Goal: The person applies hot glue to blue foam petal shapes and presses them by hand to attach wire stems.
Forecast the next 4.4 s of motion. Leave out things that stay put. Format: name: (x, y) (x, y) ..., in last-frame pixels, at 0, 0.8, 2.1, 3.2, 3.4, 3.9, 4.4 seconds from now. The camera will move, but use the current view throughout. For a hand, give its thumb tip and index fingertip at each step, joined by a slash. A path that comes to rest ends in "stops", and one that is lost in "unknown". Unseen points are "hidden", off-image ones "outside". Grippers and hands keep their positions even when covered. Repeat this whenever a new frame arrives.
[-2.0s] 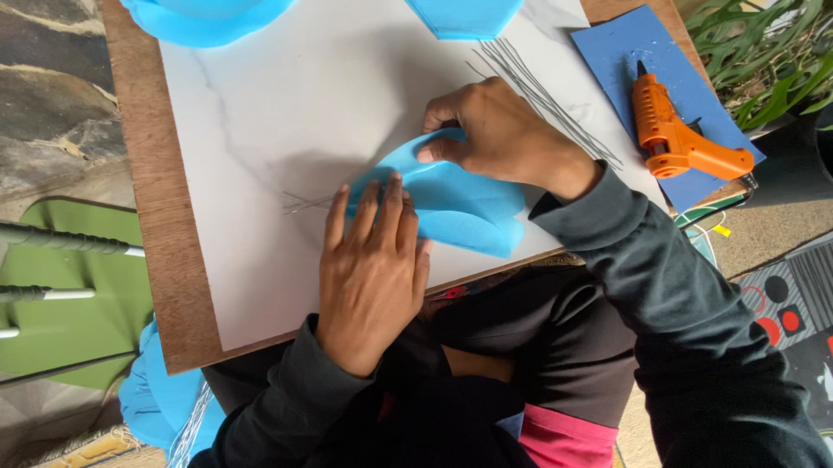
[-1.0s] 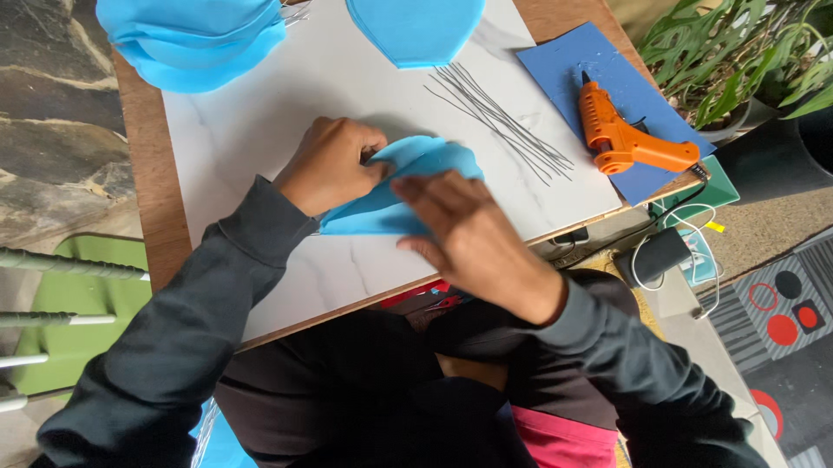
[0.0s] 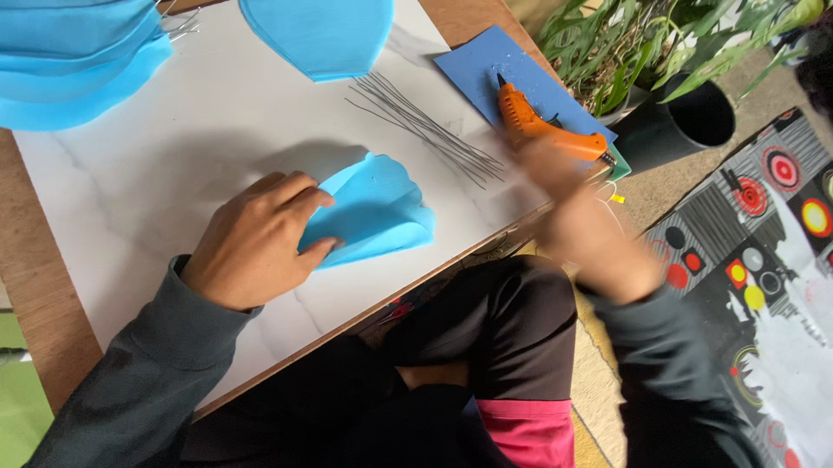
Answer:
light blue petal with wire stems: (362, 214) (353, 218) (341, 222) (339, 229) stops
orange hot glue gun: (534, 127) (550, 119) (431, 203) (389, 201) (390, 198) (393, 197) (401, 192)
left hand: (323, 239)/(328, 207) (337, 248)/(315, 212) (325, 261)/(311, 193) stops
right hand: (529, 203)/(519, 157) (569, 148)/(570, 101) (423, 248)/(408, 219) (382, 244)/(378, 202) (388, 243)/(399, 219) (389, 241)/(413, 223) (396, 235)/(419, 218)

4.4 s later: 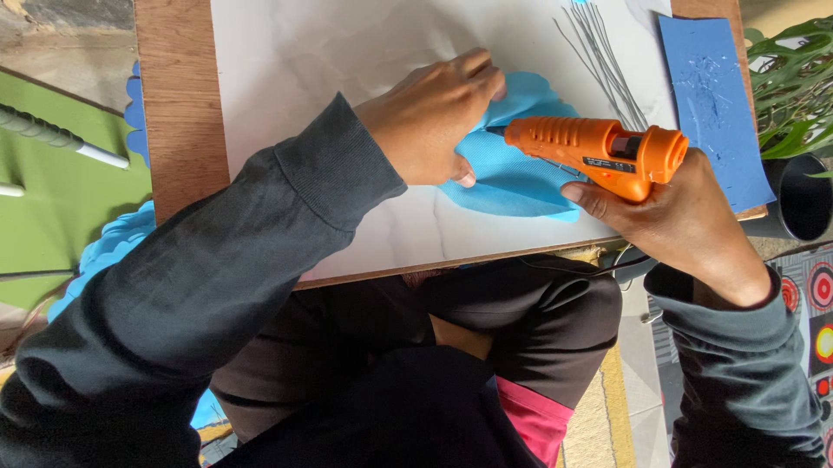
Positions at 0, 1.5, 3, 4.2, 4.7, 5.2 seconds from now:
orange hot glue gun: (603, 149) (622, 148) (645, 146) (648, 140) stops
left hand: (465, 193)/(487, 109) (464, 189)/(485, 119) (464, 188)/(504, 112) (466, 190)/(499, 107) (467, 190)/(502, 104) (466, 190)/(504, 101)
right hand: (570, 193)/(602, 185) (588, 186)/(608, 165) (604, 180)/(623, 151) (606, 170)/(626, 154) (606, 169)/(621, 137) (609, 169)/(633, 157)

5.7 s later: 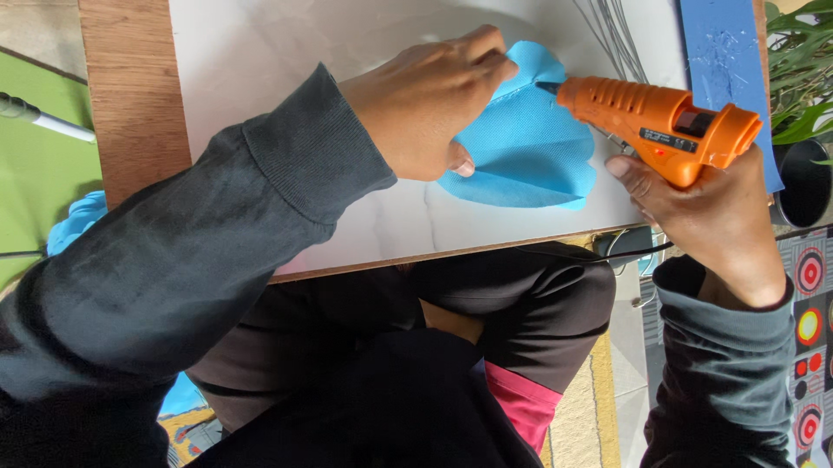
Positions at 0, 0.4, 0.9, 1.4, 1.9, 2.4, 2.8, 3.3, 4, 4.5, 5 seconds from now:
orange hot glue gun: (661, 125) (646, 126) (648, 127) (651, 127) (647, 128) (651, 127) (656, 126) (664, 122) (640, 132) stops
right hand: (613, 161)/(638, 115) (606, 164)/(622, 119) (604, 166)/(620, 131) (607, 163)/(628, 130) (603, 167)/(623, 123) (606, 162)/(624, 135) (610, 162)/(641, 149) (615, 159)/(639, 139) (603, 168)/(623, 136) (595, 170)/(625, 151) (606, 167)/(626, 138)

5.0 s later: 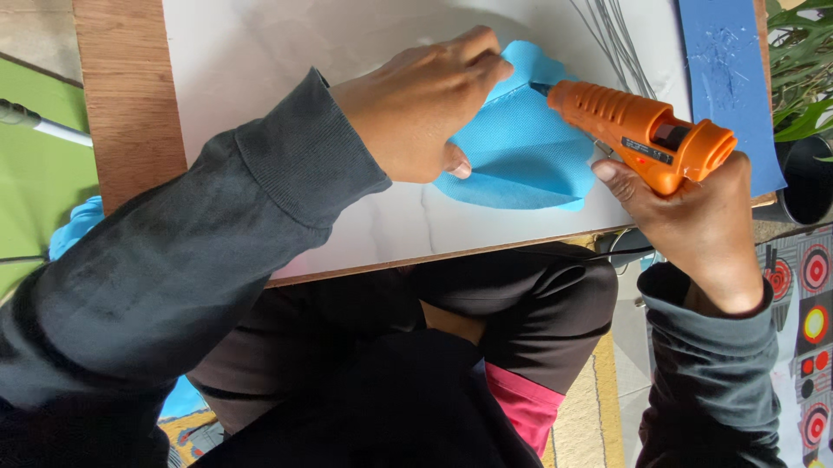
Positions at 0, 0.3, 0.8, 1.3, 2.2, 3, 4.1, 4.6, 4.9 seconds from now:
light blue petal with wire stems: (506, 137) (506, 136) (514, 137) (545, 152) (518, 175) (507, 145) (513, 143) (510, 137) (510, 136)
orange hot glue gun: (643, 133) (648, 133) (710, 167) (778, 117) (744, 123) stops
left hand: (459, 178)/(497, 85) (459, 176)/(500, 77) (456, 172)/(541, 51) (480, 161)/(504, 122) (524, 239)/(502, 178) (508, 206)/(502, 131) (511, 190)/(513, 108) (519, 163)/(517, 114) (535, 173)/(519, 111)
right hand: (604, 168)/(623, 138) (605, 167)/(642, 166) (692, 191)/(729, 171) (742, 142)/(821, 121) (566, 166)/(545, 120) (531, 166)/(511, 121) (559, 162)/(544, 115) (547, 160)/(534, 108) (560, 157)/(551, 102)

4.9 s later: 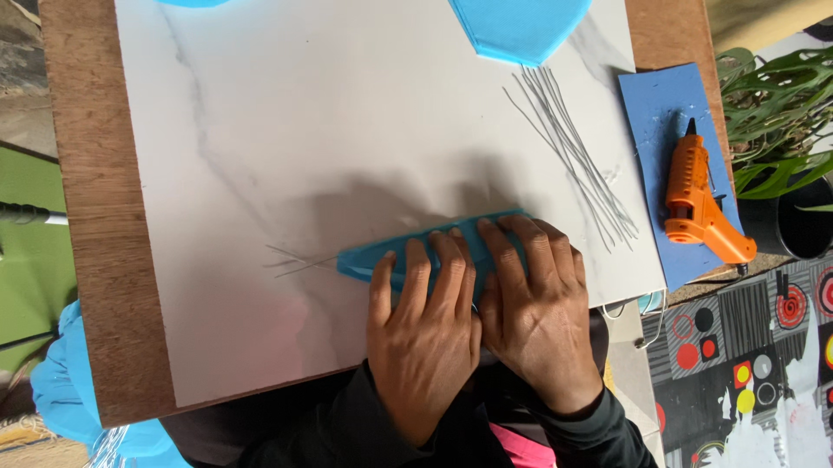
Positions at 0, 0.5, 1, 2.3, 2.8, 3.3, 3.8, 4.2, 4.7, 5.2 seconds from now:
light blue petal with wire stems: (445, 256) (452, 254) (456, 256) (461, 271) (442, 268) (435, 260) (418, 259) (418, 286) (414, 294) (421, 285)
left hand: (468, 292)/(451, 234) (468, 293)/(459, 229) (461, 306)/(454, 235) (465, 321)/(446, 253) (482, 340)/(428, 254) (440, 319)/(429, 254) (407, 322)/(414, 268) (453, 343)/(408, 268) (427, 350)/(403, 274) (439, 331)/(409, 269)
right hand: (494, 272)/(482, 224) (499, 265)/(486, 222) (504, 265)/(494, 219) (529, 263)/(513, 221) (482, 282)/(456, 240) (450, 282)/(432, 235) (425, 276)/(416, 238) (399, 235)/(402, 244) (408, 235)/(406, 248) (427, 225)/(429, 242)

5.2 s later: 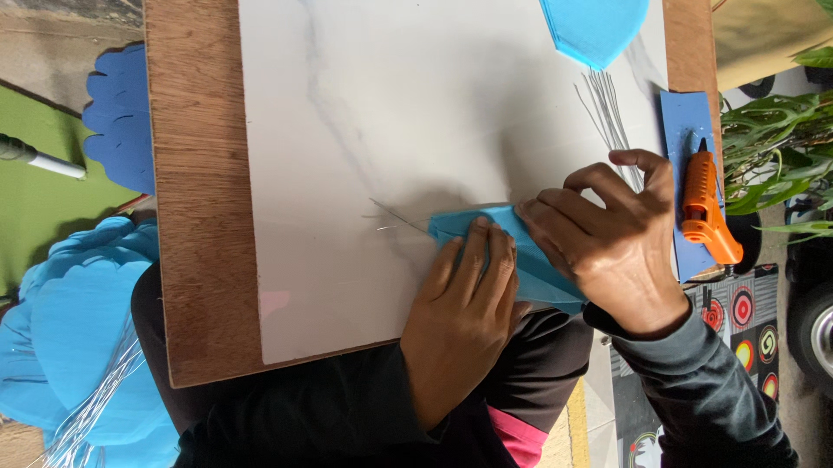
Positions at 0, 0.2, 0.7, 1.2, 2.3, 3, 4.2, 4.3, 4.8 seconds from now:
light blue petal with wire stems: (518, 251) (520, 250) (523, 249) (528, 251) (528, 248) (534, 248) stops
left hand: (533, 295)/(507, 235) (534, 296)/(511, 241) (536, 296)/(512, 242) (535, 297)/(516, 242) (534, 296)/(520, 247) (538, 297)/(521, 242) (542, 299)/(517, 238) (548, 302)/(519, 237) (544, 309)/(518, 243)
right hand: (530, 194)/(531, 210) (533, 189)/(535, 208) (558, 186)/(552, 204) (597, 240)/(558, 209) (565, 264)/(548, 213) (577, 247)/(561, 206) (592, 241)/(580, 201) (588, 245)/(583, 204) (556, 257)/(541, 215)

